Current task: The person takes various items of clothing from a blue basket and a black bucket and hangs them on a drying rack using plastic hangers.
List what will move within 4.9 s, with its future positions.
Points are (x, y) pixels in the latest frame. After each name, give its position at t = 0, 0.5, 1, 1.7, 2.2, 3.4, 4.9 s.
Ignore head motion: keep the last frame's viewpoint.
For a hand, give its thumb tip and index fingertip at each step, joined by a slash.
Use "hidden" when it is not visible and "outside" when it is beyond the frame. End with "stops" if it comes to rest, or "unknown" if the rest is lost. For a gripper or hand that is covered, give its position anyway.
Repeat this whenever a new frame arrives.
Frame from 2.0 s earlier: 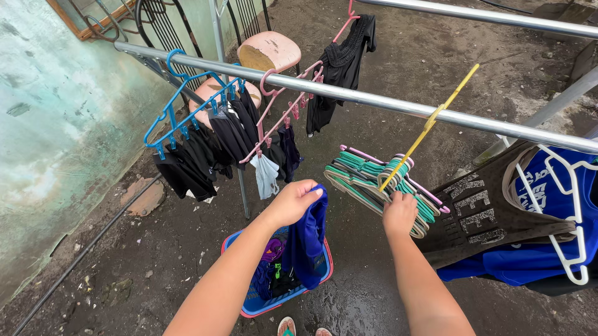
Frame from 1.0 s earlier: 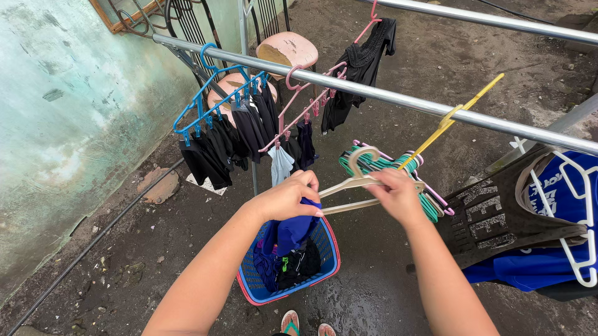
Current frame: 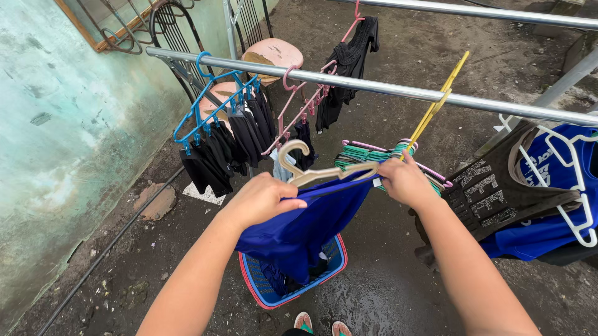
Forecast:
plain blue shirt: (299, 229) (304, 237) (426, 247) (494, 196) (473, 213) (469, 130) (434, 109)
beige plastic hanger: (313, 174) (369, 172) (505, 162) (549, 133) (514, 146) (512, 81) (455, 38)
white plastic hanger: (565, 173) (565, 173) (565, 173) (565, 173) (545, 178) (521, 100) (535, 52)
blue T-shirt with white print: (542, 219) (542, 219) (542, 219) (542, 219) (522, 237) (511, 153) (523, 91)
black shirt: (561, 254) (561, 254) (561, 254) (560, 213) (534, 234) (516, 177) (576, 85)
green plastic hanger: hidden outside outside outside (566, 146) (550, 76) (566, 27)
green plastic hanger: hidden outside outside outside (584, 149) (564, 77) outside
left hand: (303, 208)/(286, 203) (362, 209)/(343, 208) (498, 204)/(497, 192) (534, 162)/(524, 142) (531, 168)/(525, 172) (508, 101)/(508, 108) (446, 47)/(447, 59)
right hand: (385, 183)/(377, 177) (388, 186)/(400, 169) (492, 180)/(505, 164) (582, 172)/outside (540, 171)/(546, 164) (527, 106)/(521, 103) (525, 72)/(533, 65)

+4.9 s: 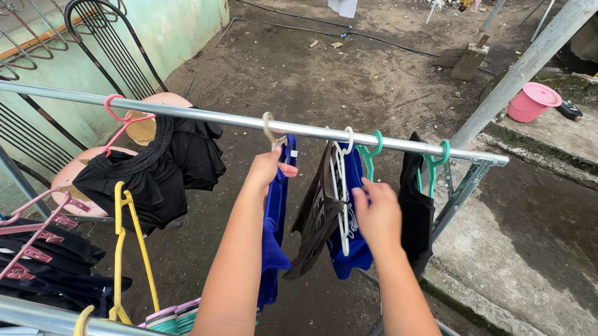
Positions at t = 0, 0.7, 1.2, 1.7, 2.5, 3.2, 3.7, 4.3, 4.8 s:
plain blue shirt: (274, 224) (299, 167) stops
beige plastic hanger: (275, 142) (280, 127) stops
blue T-shirt with white print: (350, 224) (369, 232) stops
left hand: (278, 146)/(288, 157) (279, 225)/(271, 203) outside outside outside outside outside outside outside
right hand: (358, 193)/(368, 182) (284, 229)/(279, 221) outside outside outside outside outside outside outside

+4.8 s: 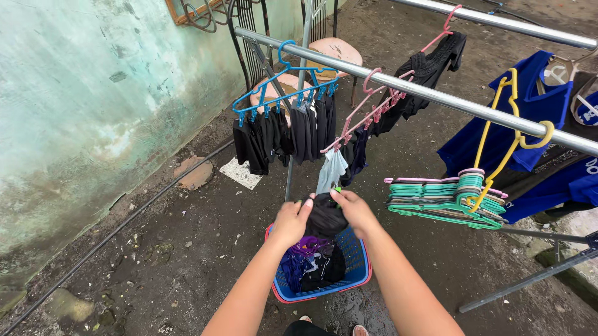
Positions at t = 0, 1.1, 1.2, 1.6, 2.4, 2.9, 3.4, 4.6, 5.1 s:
black and lime green shirt: (325, 215) (386, 212) (398, 211) (410, 211) (426, 214) (426, 225) (446, 208) (400, 228) (335, 255)
green plastic hanger: hidden hidden hidden hidden hidden hidden (455, 190) (398, 206) (372, 168)
yellow plastic hanger: (500, 140) (500, 140) (500, 140) (500, 140) (500, 140) (508, 139) (494, 157) (519, 173) (519, 173)
bunch of plastic hangers: (448, 201) (448, 201) (448, 201) (448, 201) (445, 195) (436, 188) (448, 177) (460, 193) (460, 193)
left hand: (311, 202)/(305, 203) (379, 200)/(372, 178) (385, 204)/(379, 183) (403, 198)/(400, 191) (417, 172)/(414, 171) (463, 204)/(439, 192) (438, 181)/(414, 189) (391, 204)/(395, 188) (334, 204)/(326, 196)
right hand: (338, 189)/(333, 196) (397, 182)/(389, 173) (405, 184)/(393, 172) (402, 188)/(390, 177) (471, 191)/(477, 172) (445, 203)/(467, 180) (445, 193)/(465, 184) (389, 215)/(388, 206) (377, 185)/(376, 186)

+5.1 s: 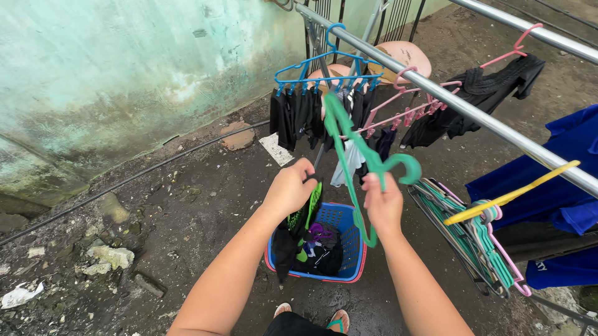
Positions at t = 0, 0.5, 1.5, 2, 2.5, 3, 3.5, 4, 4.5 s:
black and lime green shirt: (294, 224) (280, 214) (309, 196) (349, 232) (406, 279) (389, 283) (437, 322) outside outside
green plastic hanger: (364, 163) (324, 153) (320, 169) (406, 202) (562, 294) (496, 308) (508, 333) outside outside
left hand: (317, 184)/(312, 175) (281, 150)/(277, 156) (260, 131)/(256, 138) (338, 187)/(337, 186) (415, 274)/(420, 281) (414, 227)/(400, 226) (512, 326)/(494, 305) outside outside
right hand: (363, 180)/(364, 182) (313, 179)/(306, 177) (315, 197)/(326, 200) (379, 222)/(372, 217) (511, 284)/(477, 261) outside/(491, 332) outside outside outside

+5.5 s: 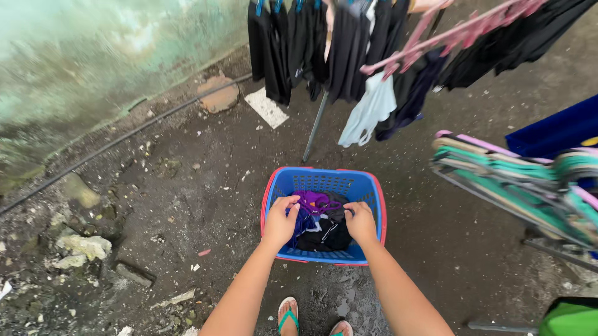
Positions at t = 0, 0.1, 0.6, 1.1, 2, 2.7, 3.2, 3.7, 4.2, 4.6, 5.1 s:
black garment with grey trim: (325, 233) (325, 233) (318, 232) (320, 225) (344, 171) (285, 196) (299, 172) (275, 179) (274, 191) (309, 150) (356, 173)
left hand: (297, 205)/(297, 198) (287, 204)/(287, 196) (285, 202)/(285, 196) (301, 231)/(297, 221) (340, 164)/(339, 155) (234, 156)/(296, 151) (277, 143)/(253, 115) (316, 151)/(323, 167) (332, 159)/(322, 164) (295, 115)/(298, 122) (343, 103)/(329, 113)
right hand: (348, 211)/(348, 207) (339, 210)/(339, 207) (329, 238)/(321, 226) (333, 223)/(337, 224) (410, 169)/(402, 177) (309, 164)/(272, 172) (355, 146)/(298, 156) (266, 188)/(270, 139) (263, 249)/(236, 205) (314, 189)/(338, 154) (430, 143)/(396, 169)

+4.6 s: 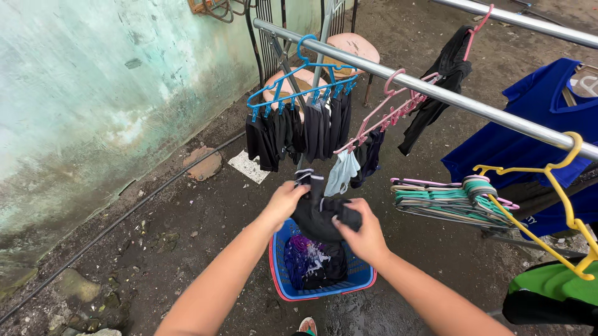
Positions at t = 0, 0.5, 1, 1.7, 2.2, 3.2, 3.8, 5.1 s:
yellow plastic hanger: (542, 205) (542, 205) (542, 205) (542, 205) (542, 205) (542, 205) (529, 193) (530, 193)
black garment with grey trim: (322, 213) (351, 219) (357, 241) (409, 251) (401, 251) (445, 251) (385, 250) (354, 276)
grey hanger: hidden hidden hidden hidden hidden (464, 210) (461, 211) (439, 238)
left hand: (304, 190)/(306, 192) (336, 184)/(328, 189) (375, 189)/(371, 197) (397, 238)/(393, 211) (425, 211)/(432, 200) (403, 236)/(409, 218) (368, 238)/(369, 211) (403, 263)/(390, 248)
right hand: (332, 235)/(341, 213) (389, 190)/(374, 208) (376, 216)/(366, 209) (440, 190)/(402, 197) (424, 249)/(424, 244) (475, 207)/(477, 205) (487, 216)/(487, 208) (368, 254)/(371, 241)

